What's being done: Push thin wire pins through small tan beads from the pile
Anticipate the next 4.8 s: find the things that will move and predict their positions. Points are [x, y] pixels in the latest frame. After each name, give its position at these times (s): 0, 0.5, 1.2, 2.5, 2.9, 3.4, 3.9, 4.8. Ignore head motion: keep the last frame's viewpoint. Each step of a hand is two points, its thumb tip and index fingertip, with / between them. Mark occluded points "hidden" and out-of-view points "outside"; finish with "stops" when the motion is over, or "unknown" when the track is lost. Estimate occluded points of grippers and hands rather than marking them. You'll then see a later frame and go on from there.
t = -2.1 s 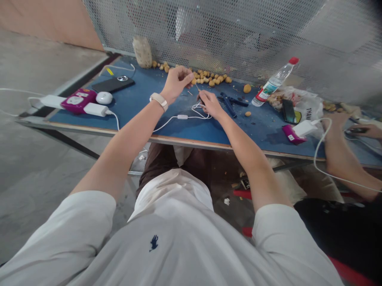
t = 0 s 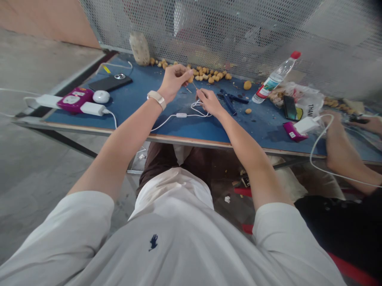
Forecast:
left hand: [192, 70]/[187, 76] [196, 71]/[186, 79] [195, 70]/[186, 79] [200, 76]/[193, 78] [201, 78]/[193, 79] [201, 76]/[193, 78] [193, 70]/[190, 76] [200, 71]/[190, 84]

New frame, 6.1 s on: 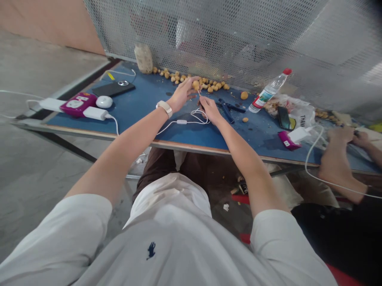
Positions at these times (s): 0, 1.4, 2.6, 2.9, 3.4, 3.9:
left hand: [192, 76]/[199, 80] [197, 78]/[197, 81] [199, 77]/[197, 76] [201, 77]/[197, 83] [195, 73]/[191, 82] [201, 86]/[196, 86]

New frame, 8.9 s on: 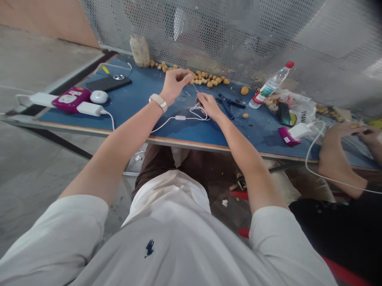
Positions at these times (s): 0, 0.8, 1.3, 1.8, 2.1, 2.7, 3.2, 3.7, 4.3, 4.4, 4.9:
left hand: [194, 75]/[190, 79] [193, 76]/[191, 78] [194, 75]/[191, 78] [194, 75]/[191, 78] [195, 76]/[191, 78] [199, 77]/[196, 79] [203, 75]/[200, 79] [202, 73]/[197, 80] [202, 69]/[195, 84] [200, 70]/[193, 82] [197, 76]/[191, 82]

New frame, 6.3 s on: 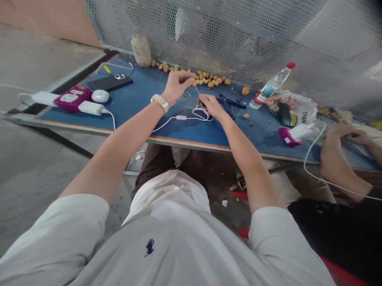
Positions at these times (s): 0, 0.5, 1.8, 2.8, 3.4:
left hand: [201, 74]/[195, 79] [202, 75]/[196, 79] [197, 79]/[192, 79] [193, 81]/[191, 80] [191, 82]/[191, 82]

